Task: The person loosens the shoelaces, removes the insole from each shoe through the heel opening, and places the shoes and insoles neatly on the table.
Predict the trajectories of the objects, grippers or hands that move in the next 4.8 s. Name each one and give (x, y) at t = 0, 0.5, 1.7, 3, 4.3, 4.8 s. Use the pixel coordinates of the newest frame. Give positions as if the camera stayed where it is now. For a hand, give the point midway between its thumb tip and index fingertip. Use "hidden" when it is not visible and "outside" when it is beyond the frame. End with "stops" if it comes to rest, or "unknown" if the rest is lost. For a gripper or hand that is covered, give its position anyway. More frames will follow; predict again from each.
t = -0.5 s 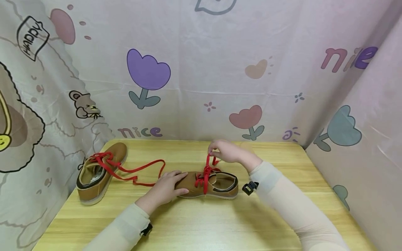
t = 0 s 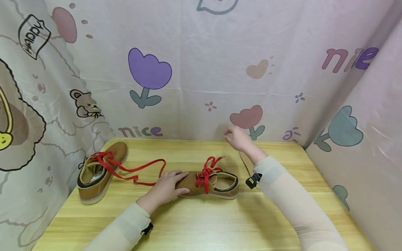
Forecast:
right hand: (220, 137) (213, 152) (203, 185) (218, 145) (208, 157) (204, 171)

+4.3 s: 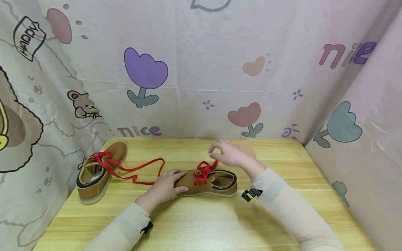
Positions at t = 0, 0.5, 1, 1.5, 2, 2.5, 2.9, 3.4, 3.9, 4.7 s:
red shoelace: (205, 171) (202, 173) (202, 173) (208, 166) (211, 158) (206, 168) (206, 168) (201, 172) stops
right hand: (205, 156) (201, 170) (204, 168) (210, 144) (219, 118) (211, 133) (205, 150) (200, 171) (200, 180) (197, 174)

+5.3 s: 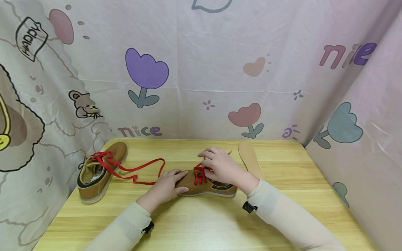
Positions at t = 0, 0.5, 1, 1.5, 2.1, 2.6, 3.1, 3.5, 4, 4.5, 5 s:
red shoelace: (200, 172) (201, 170) (213, 159) (210, 172) (210, 172) (210, 172) (210, 172) (212, 171) (220, 162) (224, 158) (222, 163)
right hand: (199, 170) (199, 165) (219, 130) (230, 133) (227, 155) (230, 165) (230, 170) (232, 163) (242, 135) (250, 119) (239, 128)

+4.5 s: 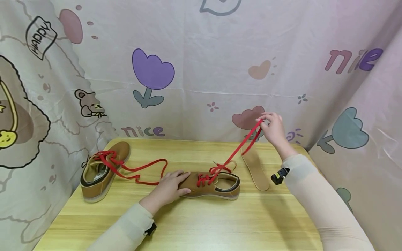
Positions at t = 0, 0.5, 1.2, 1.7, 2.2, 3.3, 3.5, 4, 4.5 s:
red shoelace: (228, 160) (226, 165) (216, 170) stops
right hand: (255, 121) (243, 131) (235, 141) (235, 144) (234, 152) (226, 175) (226, 176) stops

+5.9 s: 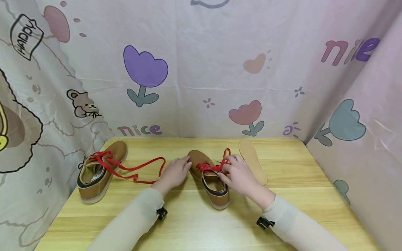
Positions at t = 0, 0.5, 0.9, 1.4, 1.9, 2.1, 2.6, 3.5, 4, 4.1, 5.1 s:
red shoelace: (214, 167) (214, 167) (214, 167) (214, 167) (206, 164) stops
left hand: (187, 161) (197, 172) (196, 169) (195, 166) (195, 168) (193, 171) (186, 173) (190, 168) (189, 162) (188, 162) (191, 166)
right hand: (218, 177) (216, 177) (213, 178) (211, 176) (209, 171) (212, 172) (220, 172) (215, 168) (211, 165) stops

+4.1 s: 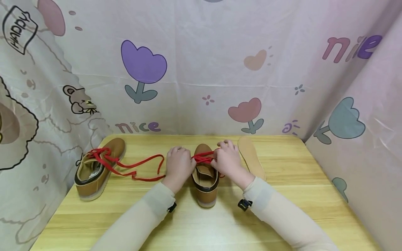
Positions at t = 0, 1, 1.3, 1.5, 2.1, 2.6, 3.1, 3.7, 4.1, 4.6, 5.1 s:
left hand: (187, 160) (190, 164) (191, 160) (191, 155) (194, 149) (197, 151) (193, 155) (193, 152) (187, 158) (185, 159) (181, 162)
right hand: (212, 163) (210, 163) (208, 163) (210, 164) (214, 174) (214, 177) (218, 173) (223, 175) (223, 170) stops

